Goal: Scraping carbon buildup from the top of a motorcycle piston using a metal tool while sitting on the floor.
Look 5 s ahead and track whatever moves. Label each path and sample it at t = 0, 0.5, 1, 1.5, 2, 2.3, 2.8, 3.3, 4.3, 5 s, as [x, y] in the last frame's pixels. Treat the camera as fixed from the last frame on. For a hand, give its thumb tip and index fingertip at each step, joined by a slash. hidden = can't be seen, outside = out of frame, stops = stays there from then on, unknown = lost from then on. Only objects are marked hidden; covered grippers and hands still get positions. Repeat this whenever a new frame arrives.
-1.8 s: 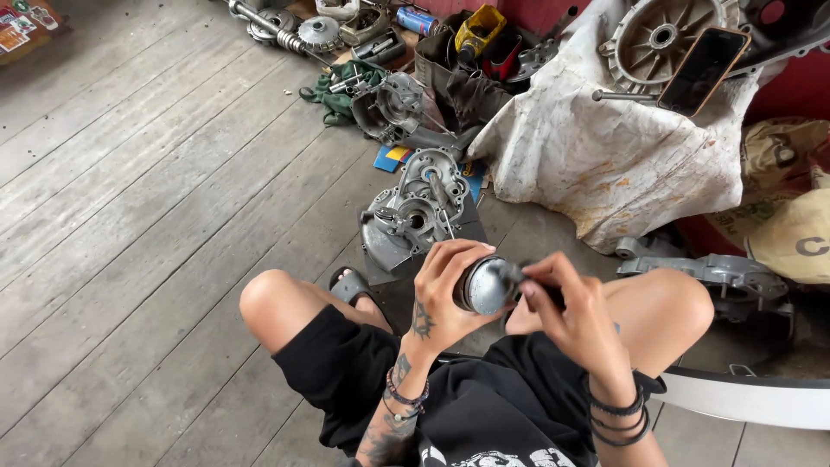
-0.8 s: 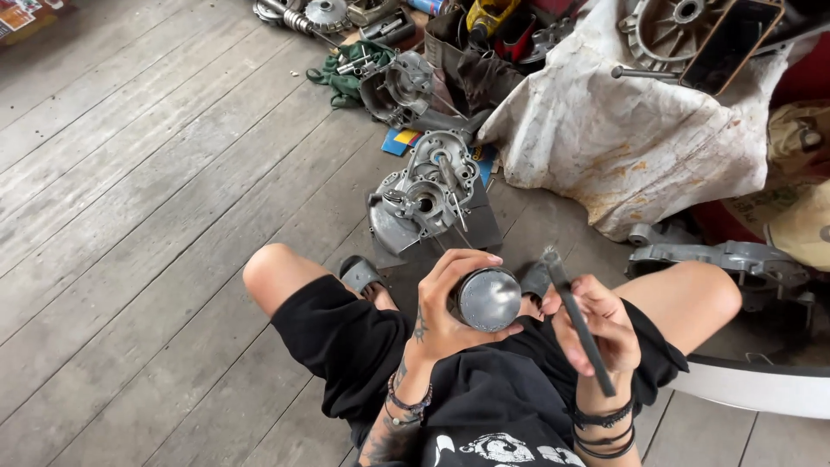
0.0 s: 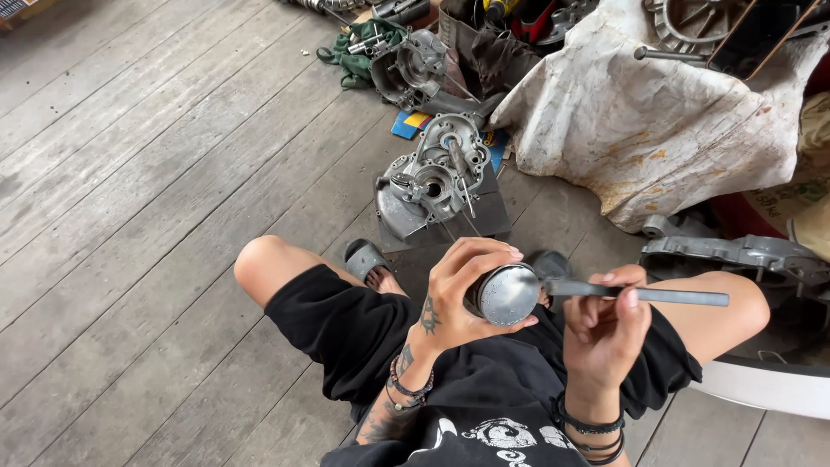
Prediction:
silver metal piston: [506, 294] [503, 288] [543, 312] [561, 308] [552, 306] [536, 296] [573, 318] [585, 340] [570, 332] [508, 292]
long gray wire brush: [629, 293] [589, 310] [640, 307] [660, 322] [648, 319] [657, 308] [689, 338] [693, 337] [680, 333] [625, 312]
left hand: [540, 317]/[516, 260] [534, 314]/[515, 258] [568, 344]/[565, 281] [586, 349]/[586, 278] [575, 344]/[576, 273] [564, 334]/[556, 264] [595, 360]/[592, 290] [601, 382]/[605, 308] [590, 376]/[586, 302] [537, 326]/[519, 265]
right hand: [630, 291]/[606, 291] [567, 313]/[543, 312] [631, 306]/[610, 308] [641, 321]/[616, 323] [628, 319]/[604, 321] [641, 306]/[619, 311] [664, 335]/[642, 335] [675, 334]/[652, 335] [660, 327]/[639, 329] [589, 306]/[570, 313]

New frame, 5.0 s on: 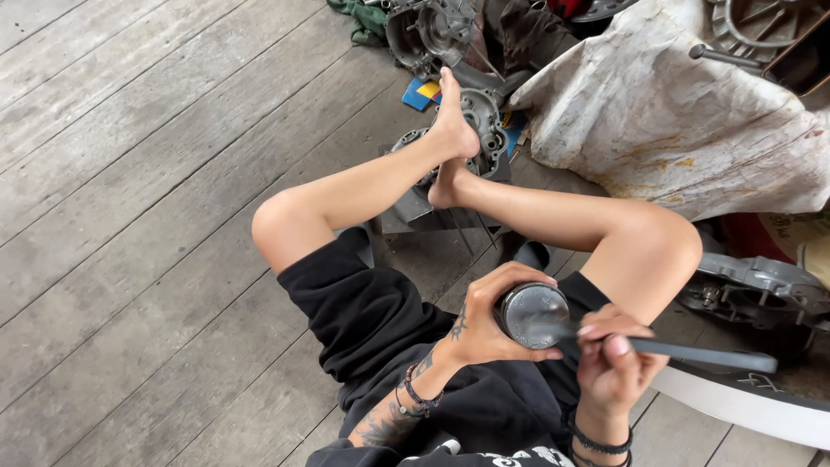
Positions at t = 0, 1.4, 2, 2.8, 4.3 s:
silver metal piston: [533, 315] [466, 234] [439, 258] [450, 252] [498, 302]
long gray wire brush: [652, 346] [566, 274] [556, 308] [581, 294] [633, 309]
left hand: [563, 358]/[549, 286] [505, 264]/[476, 201] [486, 286]/[446, 220] [490, 292]/[453, 211] [540, 342]/[514, 260]
right hand: [613, 335]/[590, 337] [537, 272]/[500, 269] [521, 306]/[484, 305] [553, 288]/[520, 287] [649, 310]/[609, 294]

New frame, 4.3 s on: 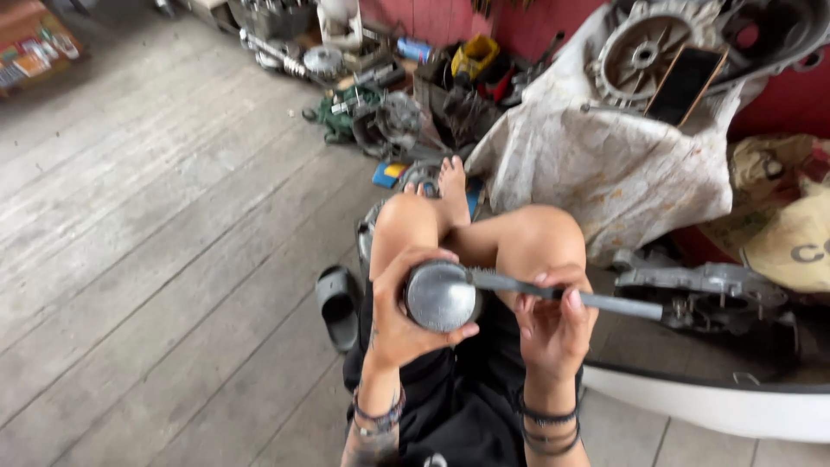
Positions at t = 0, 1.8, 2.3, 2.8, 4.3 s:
silver metal piston: [440, 296] [539, 265] [551, 274] [552, 273] [411, 289]
long gray wire brush: [562, 294] [579, 237] [593, 245] [590, 246] [502, 281]
left hand: [478, 323]/[447, 260] [366, 329]/[376, 317] [384, 321]/[385, 302] [376, 397]/[366, 387] [406, 305]/[416, 274]
right hand: [572, 291]/[541, 287] [596, 244]/[574, 214] [615, 253]/[595, 222] [609, 255]/[590, 225] [504, 285]/[481, 253]

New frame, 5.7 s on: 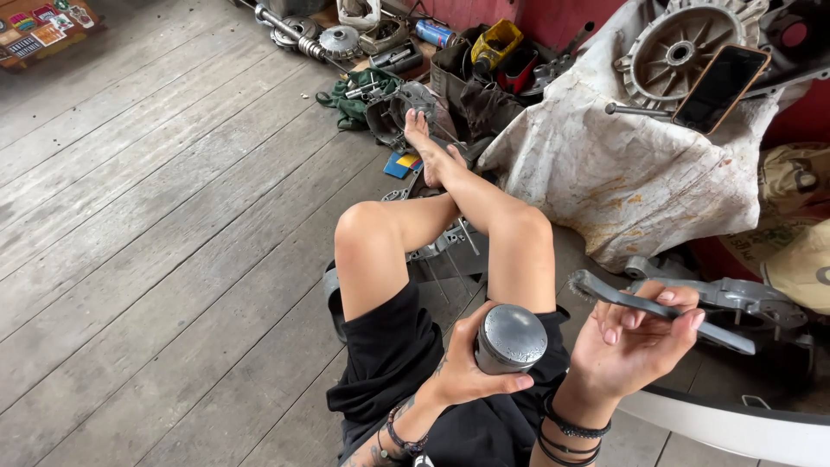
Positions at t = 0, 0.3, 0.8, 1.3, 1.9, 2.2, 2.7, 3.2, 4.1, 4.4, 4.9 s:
silver metal piston: [510, 340] [503, 333] [495, 329] [512, 348] [498, 338] [495, 339] [496, 353] [486, 346] [496, 325] [501, 291] [515, 255]
long gray wire brush: [661, 310] [622, 311] [583, 304] [610, 311] [587, 297] [583, 299] [582, 305] [566, 297] [591, 313] [617, 282] [614, 237]
left hand: [531, 376]/[519, 325] [525, 369]/[512, 309] [519, 373]/[500, 298] [533, 395]/[516, 316] [523, 382]/[505, 311] [518, 384]/[499, 312] [516, 402]/[502, 324] [507, 392]/[490, 317] [522, 370]/[505, 291] [524, 326]/[500, 248] [545, 295]/[522, 225]
right hand: [698, 312]/[663, 305] [653, 298]/[624, 306] [592, 292]/[573, 309] [615, 299]/[599, 316] [592, 286]/[575, 304] [587, 286]/[568, 304] [583, 293]/[569, 311] [568, 284]/[554, 303] [605, 296]/[583, 311] [630, 264]/[606, 275] [618, 222]/[595, 235]

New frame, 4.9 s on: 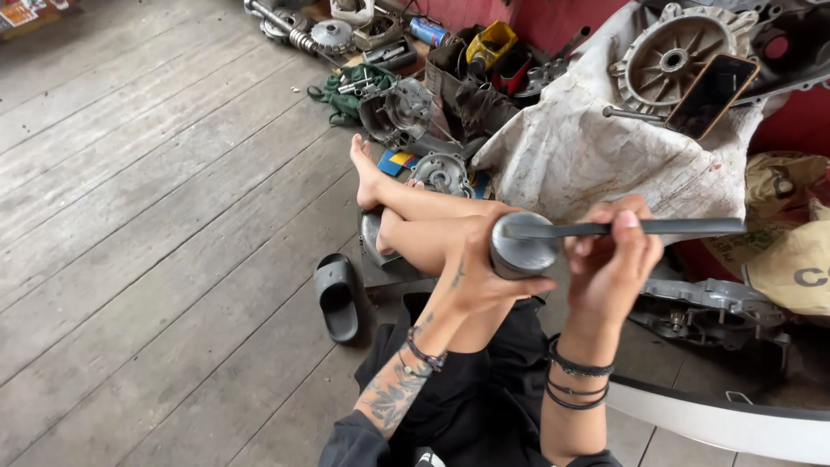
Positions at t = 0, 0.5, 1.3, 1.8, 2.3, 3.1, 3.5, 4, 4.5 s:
silver metal piston: [523, 245] [560, 268] [567, 360] [538, 357] [497, 320] [505, 315] [511, 317] [525, 326] [457, 267]
long gray wire brush: [622, 228] [667, 270] [674, 331] [668, 338] [677, 327] [633, 302] [634, 304] [633, 297] [574, 249]
left hand: [552, 285]/[530, 216] [582, 302]/[560, 237] [581, 411]/[583, 333] [560, 407]/[552, 325] [527, 355]/[513, 292] [529, 350]/[527, 302] [538, 351]/[524, 296] [549, 365]/[536, 304] [493, 300]/[469, 236]
right hand: [628, 213]/[604, 226] [677, 262]/[662, 269] [674, 319]/[647, 336] [668, 324]/[644, 342] [689, 308]/[655, 326] [638, 289]/[614, 305] [638, 290]/[617, 307] [644, 284]/[623, 298] [576, 243]/[552, 252]

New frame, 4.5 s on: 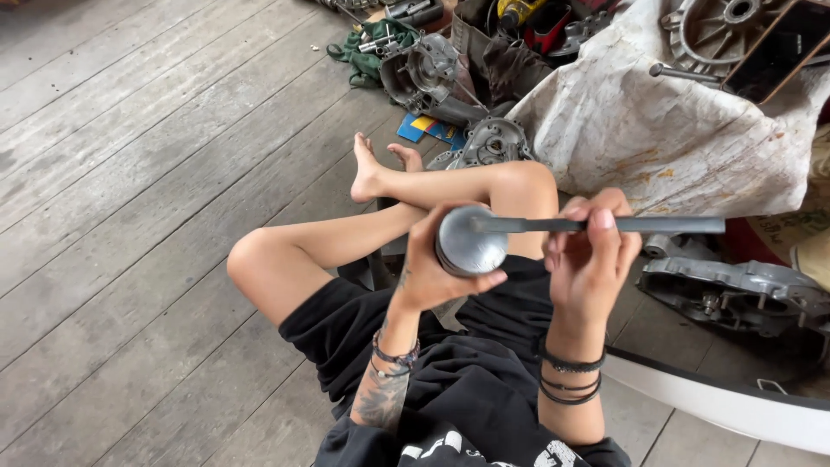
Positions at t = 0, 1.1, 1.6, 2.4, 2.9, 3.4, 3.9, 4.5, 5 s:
silver metal piston: [471, 241] [461, 246] [459, 248] [470, 262] [455, 267] [465, 269] [466, 254] [486, 253] [509, 262]
long gray wire brush: [599, 224] [548, 261] [579, 247] [583, 257] [539, 276] [589, 256] [599, 254] [591, 256] [616, 247]
left hand: [507, 276]/[484, 209] [497, 274]/[471, 214] [495, 273]/[472, 216] [505, 284]/[483, 227] [490, 286]/[472, 233] [501, 290]/[481, 233] [500, 282]/[471, 221] [519, 282]/[494, 220] [538, 290]/[519, 229]
right hand: [602, 218]/[575, 228] [559, 245]/[533, 255] [584, 240]/[557, 246] [591, 247]/[563, 256] [553, 263]/[526, 272] [594, 247]/[568, 256] [606, 240]/[587, 253] [604, 244]/[583, 248] [624, 238]/[602, 243]

